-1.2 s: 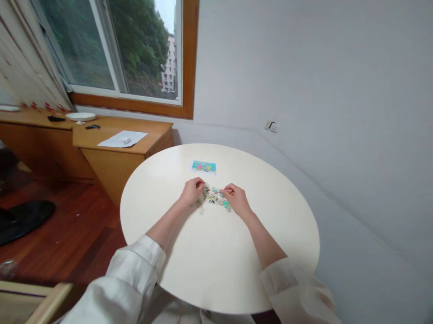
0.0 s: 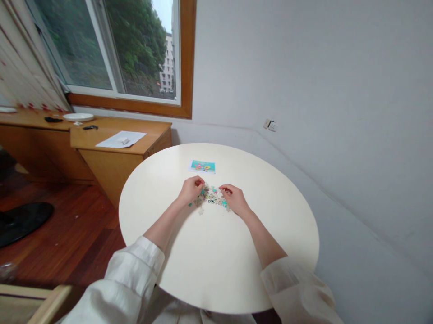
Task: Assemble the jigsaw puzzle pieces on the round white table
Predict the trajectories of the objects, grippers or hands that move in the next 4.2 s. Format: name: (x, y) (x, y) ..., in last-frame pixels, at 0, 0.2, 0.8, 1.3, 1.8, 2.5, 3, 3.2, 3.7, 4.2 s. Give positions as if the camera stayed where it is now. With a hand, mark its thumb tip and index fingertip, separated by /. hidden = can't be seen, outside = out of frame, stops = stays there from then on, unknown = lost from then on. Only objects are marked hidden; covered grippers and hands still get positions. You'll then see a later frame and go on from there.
teal puzzle piece: hidden hidden (203, 187) (201, 188) (193, 186) (187, 185) stops
left hand: (202, 185)/(204, 185) (201, 184)/(203, 185) (202, 187)/(203, 188) (200, 187)/(201, 189) (192, 189)/(192, 187) (210, 197)/(208, 198) (214, 204)/(213, 201) (212, 201)/(211, 200) (212, 196)/(211, 201) (212, 190)/(207, 197)
right hand: (222, 192)/(218, 190) (222, 190)/(219, 190) (227, 195)/(220, 195) (224, 208)/(218, 198) (220, 197)/(216, 197) (222, 191)/(224, 197) (218, 193)/(220, 197) (214, 206)/(213, 194) (218, 198)/(216, 197) (221, 193)/(219, 195)

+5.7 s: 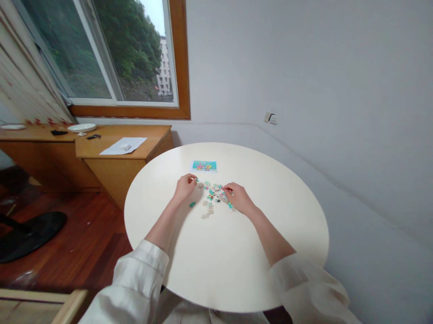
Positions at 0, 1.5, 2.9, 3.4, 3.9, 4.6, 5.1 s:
left hand: (195, 180)/(198, 180) (204, 195)/(213, 196) (197, 191)/(194, 192) (197, 199)/(193, 197) (187, 190)/(188, 190) (203, 195)/(209, 195) (200, 192)/(203, 193)
right hand: (227, 192)/(222, 192) (217, 199)/(212, 193) (226, 193)/(221, 192) stops

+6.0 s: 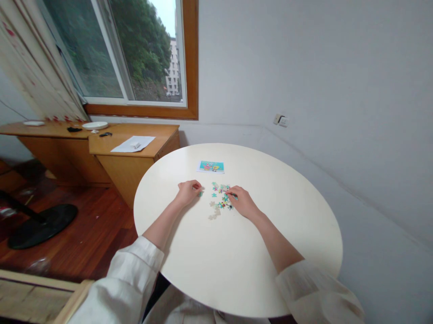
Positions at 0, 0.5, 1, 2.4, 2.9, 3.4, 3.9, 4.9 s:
teal puzzle piece with pale back: (202, 188) (202, 188) (202, 188) (197, 184) (198, 183) (198, 183) (201, 185) (209, 194)
left hand: (201, 189)/(201, 190) (201, 190)/(201, 190) (201, 191)/(201, 190) (196, 184)/(197, 185) (197, 183)/(197, 185) (198, 184)/(198, 187) (201, 184)/(200, 186) (211, 194)/(208, 197)
right hand: (229, 195)/(224, 196) (229, 195)/(224, 196) (229, 195)/(224, 196) (229, 195)/(224, 196) (225, 198)/(220, 197) (217, 209)/(213, 204) (218, 210)/(217, 207) (219, 208)/(220, 208)

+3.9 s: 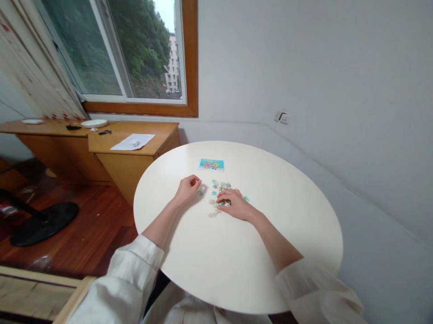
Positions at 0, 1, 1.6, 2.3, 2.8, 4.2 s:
teal puzzle piece with pale back: (201, 183) (209, 192) (207, 189) (207, 188) (208, 188) (201, 183)
left hand: (201, 182)/(200, 184) (211, 191)/(208, 195) (210, 187)/(205, 191) (210, 187)/(206, 190) (210, 187)/(206, 190) (202, 181)/(201, 183)
right hand: (218, 207)/(217, 205) (219, 206)/(221, 206) (226, 195)/(227, 201) (226, 196)/(222, 189) (229, 192)/(223, 187) (230, 190)/(227, 190)

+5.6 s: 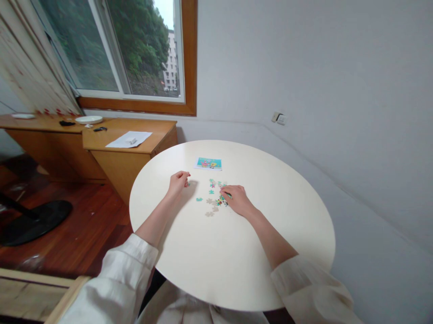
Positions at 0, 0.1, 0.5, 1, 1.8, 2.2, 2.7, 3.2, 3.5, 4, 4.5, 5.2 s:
right hand: (222, 192)/(219, 196) (222, 192)/(221, 198) (233, 188)/(228, 189) (237, 190)/(231, 189) (240, 190)/(234, 190) (236, 191)/(236, 190) (240, 187)/(239, 190) (244, 187)/(238, 186) (246, 191)/(237, 188) (239, 187)/(237, 187) (252, 189)/(250, 190) (243, 193)/(239, 193)

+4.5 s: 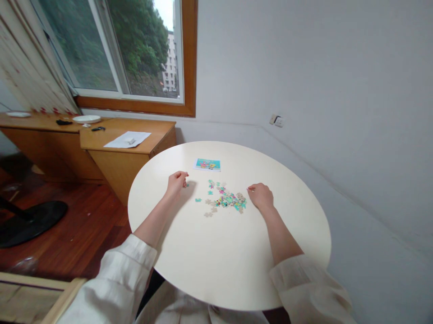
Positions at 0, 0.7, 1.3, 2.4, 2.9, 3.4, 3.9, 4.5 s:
pink and dark patterned puzzle piece: hidden (240, 192) (241, 188) (249, 190) (249, 190) (249, 191) (249, 191) (244, 186)
left hand: (187, 174)/(188, 177) (187, 174)/(187, 176) (187, 174)/(188, 177) (188, 174)/(188, 177) (187, 174)/(188, 178) (188, 174)/(188, 177) (189, 175)/(189, 178) (208, 205)/(210, 199)
right hand: (250, 190)/(248, 191) (241, 194)/(237, 194) (245, 188)/(238, 186) (256, 190)/(253, 190) (256, 190)/(254, 190) (255, 189)/(254, 191) (254, 191)/(254, 192) (244, 186)/(243, 188)

